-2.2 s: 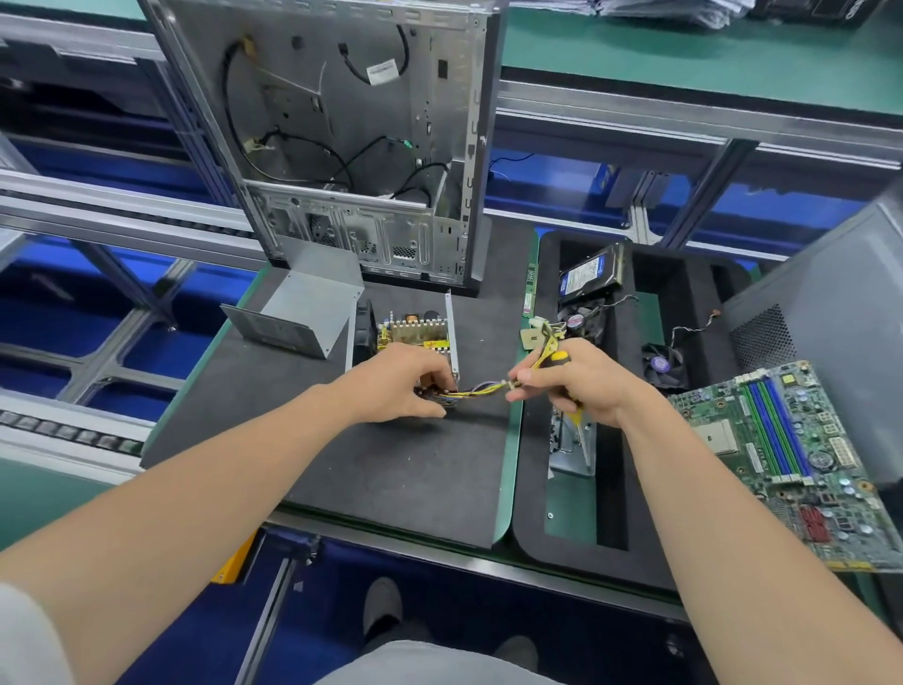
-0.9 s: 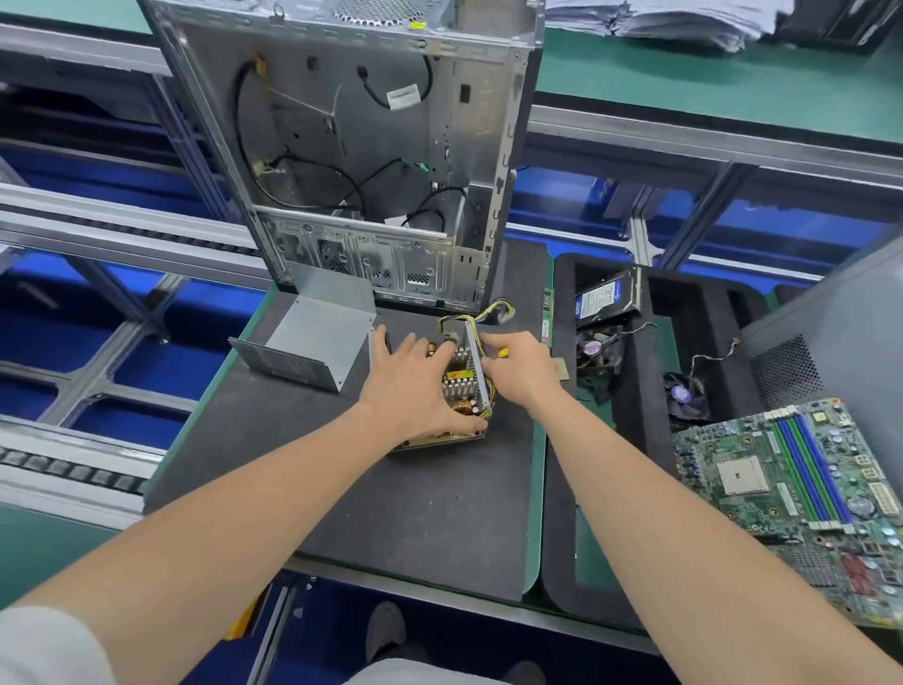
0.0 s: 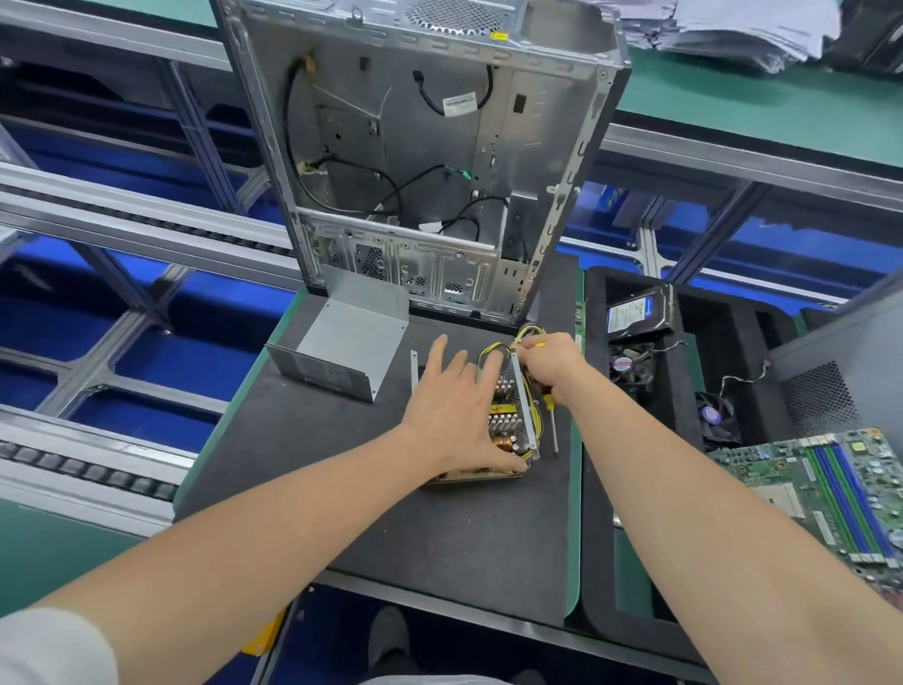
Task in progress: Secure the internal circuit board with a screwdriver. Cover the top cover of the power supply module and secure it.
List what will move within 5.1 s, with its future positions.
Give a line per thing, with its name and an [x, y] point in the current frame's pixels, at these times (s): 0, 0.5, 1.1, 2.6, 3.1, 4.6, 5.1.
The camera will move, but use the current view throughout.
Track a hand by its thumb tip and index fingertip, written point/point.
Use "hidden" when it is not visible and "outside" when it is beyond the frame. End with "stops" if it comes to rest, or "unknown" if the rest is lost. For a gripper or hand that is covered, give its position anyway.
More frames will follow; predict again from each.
power supply unit with yellow cables: [494, 414] [482, 423] [472, 427] stops
gray metal power supply cover: [346, 339] [346, 339] [346, 339] [346, 339] [346, 339] [429, 261] [511, 307]
yellow and black screwdriver: [547, 395] [550, 355] [550, 388] [549, 421] [535, 433] stops
left hand: [530, 466]/[486, 352] [521, 443]/[493, 334] [518, 384]/[516, 350] [477, 360]/[433, 334] [454, 361]/[438, 350] [371, 188]/[393, 203] [462, 255]/[485, 283]
right hand: [512, 344]/[511, 351] [508, 339]/[494, 342] [530, 359]/[524, 352] [540, 414]/[553, 409] [537, 357]/[517, 358] [511, 289]/[493, 287] [585, 326]/[558, 333]

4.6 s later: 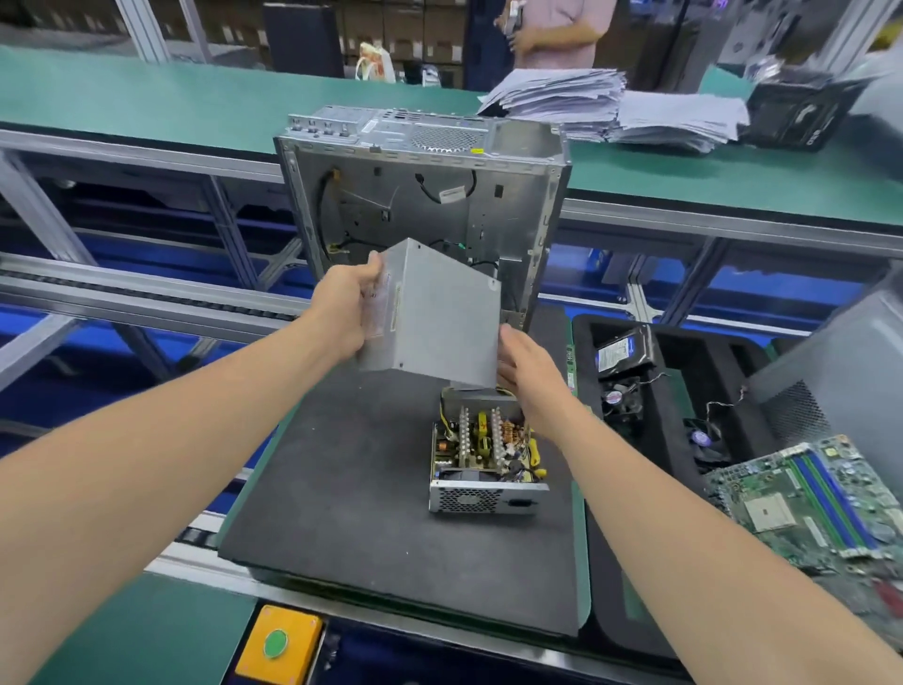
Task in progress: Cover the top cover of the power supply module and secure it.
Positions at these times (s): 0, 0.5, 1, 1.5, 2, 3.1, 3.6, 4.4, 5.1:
power supply unit with yellow cables: [484, 455] [484, 455] [484, 455] [484, 455] [485, 457] [485, 470] [490, 483] [489, 489] [491, 491]
gray metal power supply cover: [435, 314] [509, 347] [484, 377] [535, 326] [545, 332] [516, 390] [499, 410] [492, 422] [493, 427]
left hand: [388, 259]/[405, 269] [461, 304]/[480, 326] [445, 347]/[453, 371] [436, 404]/[428, 399] [456, 367]/[470, 353] [454, 384]/[455, 391] [451, 363]/[456, 397] [455, 398]/[448, 426] [457, 397]/[445, 436]
right hand: [502, 330]/[489, 331] [561, 351]/[543, 362] [537, 374]/[524, 392] [572, 331]/[556, 358] [581, 339]/[565, 363] [557, 384]/[542, 400] [543, 405]/[527, 418] [532, 418]/[522, 427] [532, 420]/[522, 438]

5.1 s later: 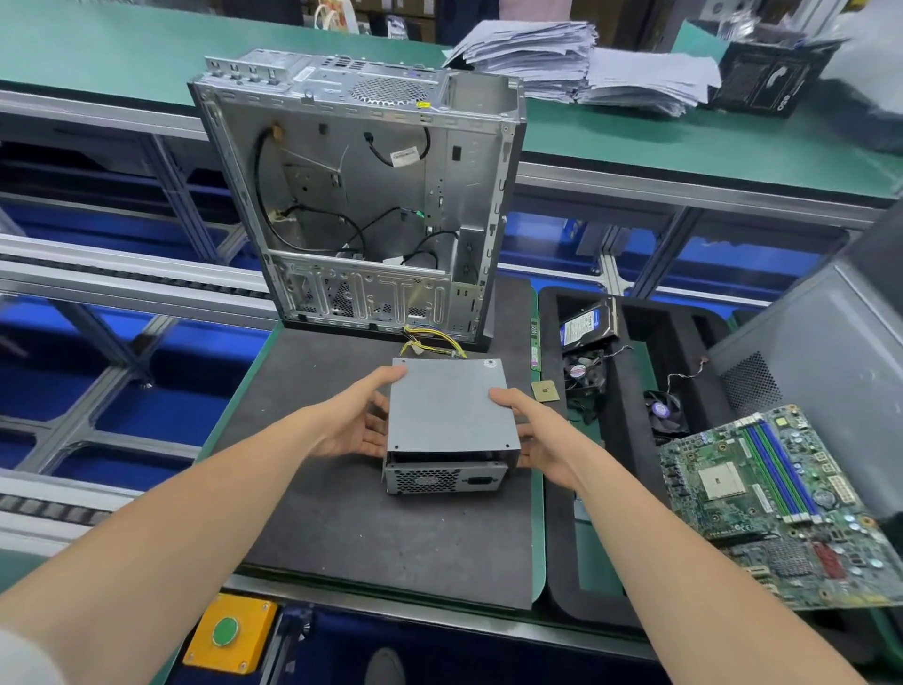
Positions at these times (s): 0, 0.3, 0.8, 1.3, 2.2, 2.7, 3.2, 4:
power supply unit with yellow cables: [446, 470] [447, 470] [394, 469] [390, 472] [395, 465] [397, 466] [396, 466] [382, 430]
gray metal power supply cover: [450, 405] [447, 403] [392, 404] [397, 415] [404, 411] [405, 415] [404, 417] [396, 408]
left hand: [410, 375]/[402, 415] [406, 373]/[402, 409] [359, 371]/[367, 407] [354, 383]/[360, 424] [366, 363]/[364, 409] [371, 368]/[371, 413] [370, 373]/[366, 408] [397, 367]/[383, 380]
right hand: [488, 398]/[480, 415] [483, 395]/[478, 415] [436, 400]/[432, 421] [431, 409]/[430, 418] [435, 409]/[440, 420] [439, 413]/[442, 426] [432, 411]/[443, 424] [430, 409]/[433, 415]

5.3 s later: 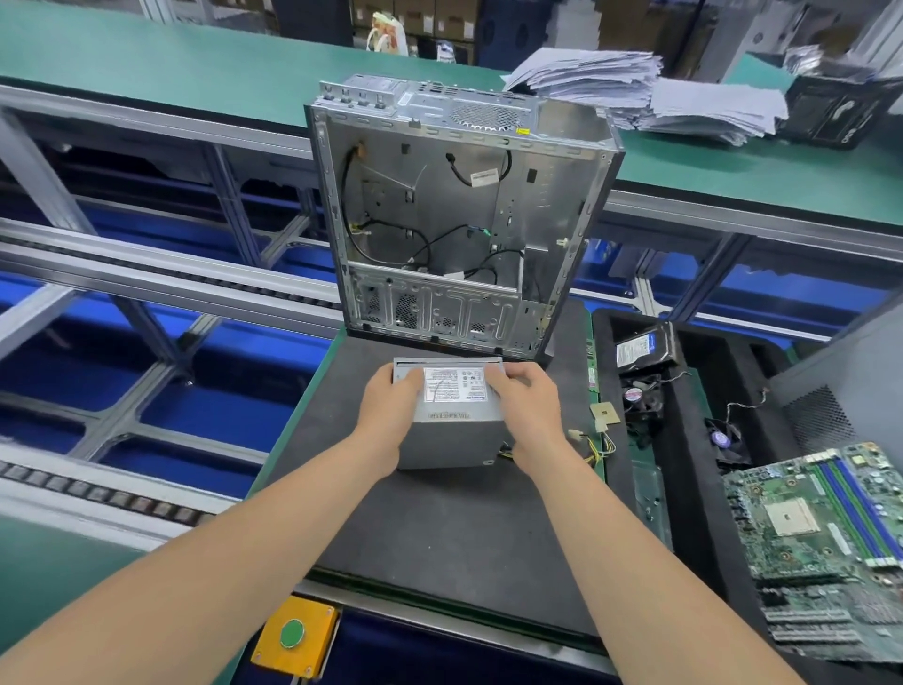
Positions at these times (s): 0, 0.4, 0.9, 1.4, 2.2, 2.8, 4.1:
power supply unit with yellow cables: [451, 418] [450, 416] [459, 425] [458, 428] [430, 448] [486, 420] [470, 426]
gray metal power supply cover: [453, 415] [452, 413] [473, 407] [479, 401] [435, 428] [486, 420] [469, 414]
left hand: [417, 374]/[423, 369] [410, 364]/[411, 381] [500, 402]/[464, 364] [502, 426]/[462, 361] [426, 369]/[405, 404] [450, 383]/[455, 361] [430, 372]/[450, 380]
right hand: [490, 368]/[495, 370] [491, 361]/[484, 360] [514, 354]/[485, 361] [531, 345]/[489, 354] [496, 421]/[484, 437] [503, 424]/[525, 345] [462, 435]/[495, 353]

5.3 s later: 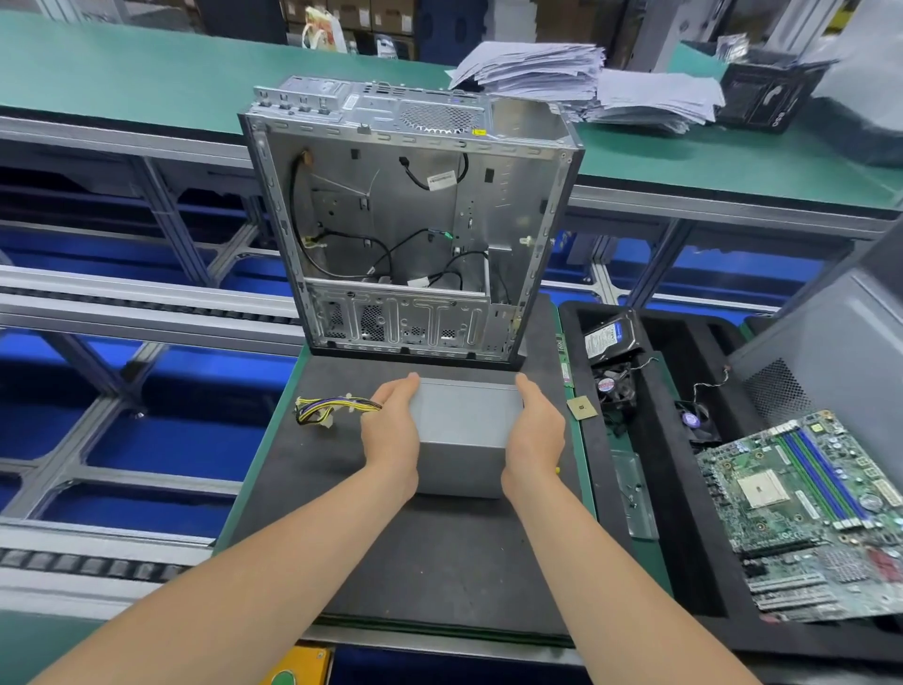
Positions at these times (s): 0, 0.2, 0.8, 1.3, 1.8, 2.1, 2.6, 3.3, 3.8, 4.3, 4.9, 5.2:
yellow and black screwdriver: [560, 475] [560, 475] [560, 475] [560, 475] [560, 475] [560, 475] [560, 475] [560, 475] [560, 475] [560, 475] [590, 437] [560, 406]
left hand: [416, 376]/[421, 385] [414, 381]/[421, 389] [408, 368]/[437, 387] [413, 404]/[404, 398] [553, 416]/[574, 410] [605, 441]/[619, 441] [573, 448]/[582, 448] [570, 448]/[580, 450] [575, 450]/[586, 448] [586, 390]/[589, 401] [492, 364]/[490, 367] [487, 356]/[480, 355]
right hand: [516, 378]/[500, 389] [513, 405]/[498, 386] [517, 375]/[489, 408] [494, 411]/[503, 440] [601, 440]/[592, 426] [687, 481]/[676, 466] [623, 483]/[610, 487] [624, 507]/[617, 506] [624, 473]/[622, 482] [588, 394]/[586, 394] [526, 416]/[537, 411] [535, 422]/[539, 421]

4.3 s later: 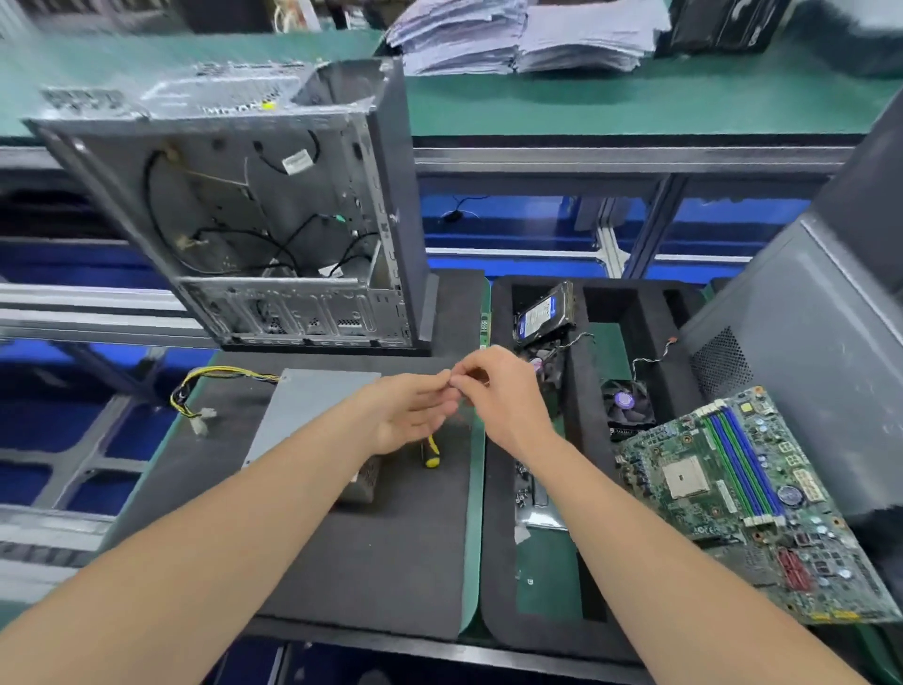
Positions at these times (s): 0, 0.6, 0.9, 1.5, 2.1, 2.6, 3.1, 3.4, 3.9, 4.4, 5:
yellow and black screwdriver: [430, 449] [421, 434] [422, 404] [404, 326] [386, 322] [381, 322] [379, 319] [380, 311] [368, 320] [357, 323] [355, 325]
small screw: hidden hidden hidden hidden [348, 334] [342, 332] [352, 337] [368, 353] [377, 376] [372, 377] [348, 377]
left hand: [453, 377]/[457, 388] [344, 354]/[347, 358] [348, 346]/[349, 344] [343, 339]/[350, 334] [339, 336]/[349, 332] [335, 333]/[346, 331] [344, 343]/[351, 339] [363, 358]/[363, 355] [374, 379]/[374, 375] [370, 381]/[370, 375] [358, 383]/[370, 375]
right hand: [457, 380]/[454, 381] [407, 405]/[423, 399] [422, 411]/[432, 409] [417, 307]/[407, 328] [397, 310]/[392, 320] [395, 314]/[387, 320] [389, 301]/[389, 320] [380, 291]/[392, 310] [355, 310]/[375, 324] [342, 311]/[364, 325] [347, 325]/[348, 323]

